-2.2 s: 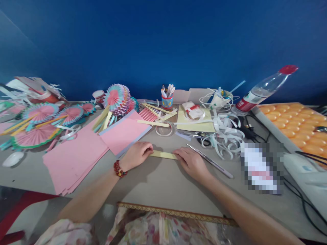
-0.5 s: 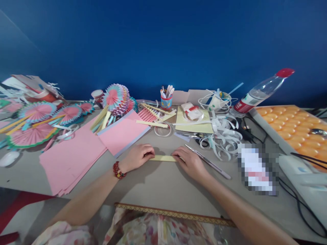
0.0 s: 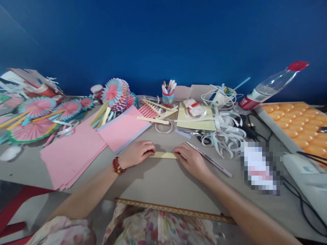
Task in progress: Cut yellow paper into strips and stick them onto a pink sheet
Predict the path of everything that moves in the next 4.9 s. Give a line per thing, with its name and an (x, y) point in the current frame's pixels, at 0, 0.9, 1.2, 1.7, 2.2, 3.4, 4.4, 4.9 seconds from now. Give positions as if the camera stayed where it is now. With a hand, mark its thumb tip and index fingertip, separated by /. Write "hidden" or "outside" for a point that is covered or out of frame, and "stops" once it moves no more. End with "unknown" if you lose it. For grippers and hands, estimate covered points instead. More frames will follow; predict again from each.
left hand: (156, 152)/(154, 154) (156, 154)/(154, 155) (155, 153)/(153, 155) (155, 153)/(153, 155) (155, 153)/(153, 155) (142, 149)/(149, 144) (152, 187)/(157, 158) (152, 187)/(157, 158)
right hand: (176, 153)/(174, 156) (180, 153)/(178, 155) (180, 153)/(178, 156) (181, 153)/(178, 157) (182, 154)/(179, 156) (184, 158)/(171, 155) (191, 168)/(180, 159) (196, 161)/(190, 154)

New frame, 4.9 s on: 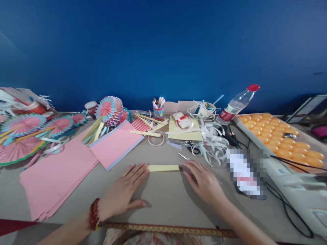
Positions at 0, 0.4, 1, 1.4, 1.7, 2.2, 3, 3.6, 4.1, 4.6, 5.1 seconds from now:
folded yellow paper strip: (163, 168) (162, 168) (167, 168) (164, 172) (163, 174) (164, 173) (161, 157) (160, 155) (158, 155) (158, 154) (155, 153)
black-handled scissors: (188, 146) (188, 146) (188, 146) (188, 146) (188, 146) (188, 146) (188, 146) (186, 149) (184, 152) (184, 156) (174, 159)
left hand: (146, 204)/(150, 171) (145, 201)/(150, 171) (155, 166)/(154, 170) (156, 171)/(154, 180) (157, 177)/(157, 179) (154, 169)/(161, 169) (167, 161)/(167, 164) (166, 160)/(163, 164) (166, 160)/(163, 163) (165, 159)/(163, 162) (162, 159)/(165, 150)
right hand: (188, 172)/(182, 165) (180, 171)/(175, 169) (175, 175)/(175, 169) (176, 165)/(179, 173) (180, 157)/(183, 165) (181, 157)/(177, 154) (171, 177)/(174, 186) (193, 150)/(189, 147) (188, 147)/(186, 147) (190, 145)/(184, 142) (176, 155)/(174, 152)

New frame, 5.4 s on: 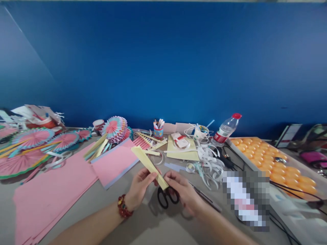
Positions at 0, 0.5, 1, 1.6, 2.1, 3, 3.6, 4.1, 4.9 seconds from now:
folded yellow paper strip: (150, 167) (151, 169) (149, 161) (158, 172) (149, 163) (144, 158) stops
black-handled scissors: (165, 191) (162, 194) (164, 187) (171, 180) (167, 186) (163, 190) stops
left hand: (157, 173)/(160, 174) (157, 174)/(159, 175) (154, 167)/(153, 172) (165, 186)/(163, 186) (157, 177)/(158, 183) (153, 172)/(156, 176) stops
right hand: (164, 178)/(166, 183) (168, 202)/(157, 207) (169, 198)/(165, 198) (165, 193)/(170, 188) (167, 197)/(167, 196) (165, 203)/(167, 206) (165, 203)/(167, 205) stops

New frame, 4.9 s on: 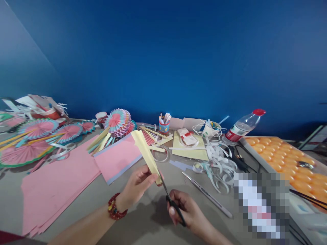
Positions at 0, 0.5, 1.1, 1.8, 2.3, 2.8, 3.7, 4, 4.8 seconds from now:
folded yellow paper strip: (147, 157) (147, 157) (147, 156) (147, 159) (148, 162) (150, 164) (150, 164) (150, 164) (154, 171)
left hand: (157, 173)/(161, 177) (157, 175)/(162, 177) (157, 174)/(161, 178) (152, 172)/(156, 171) (154, 172)/(156, 176) (156, 174)/(158, 179) stops

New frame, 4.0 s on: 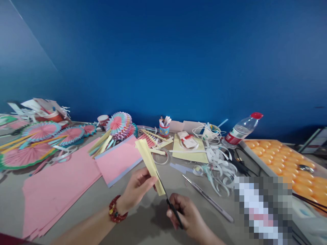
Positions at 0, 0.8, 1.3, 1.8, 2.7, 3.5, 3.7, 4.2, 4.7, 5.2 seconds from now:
folded yellow paper strip: (151, 166) (154, 173) (154, 173) (154, 173) (154, 175) (158, 181) (159, 185) (162, 188) stops
left hand: (156, 176)/(158, 180) (156, 174)/(157, 182) (157, 175)/(157, 182) (157, 175)/(158, 181) (151, 171)/(154, 174) (157, 176)/(159, 180) (158, 178)/(160, 183) (162, 182)/(163, 187) stops

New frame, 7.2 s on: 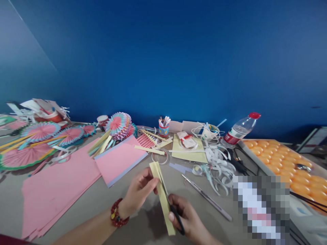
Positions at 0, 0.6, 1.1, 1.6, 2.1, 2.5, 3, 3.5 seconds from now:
folded yellow paper strip: (162, 197) (163, 199) (163, 198) (163, 197) (162, 197) (163, 204) (166, 209) (166, 209)

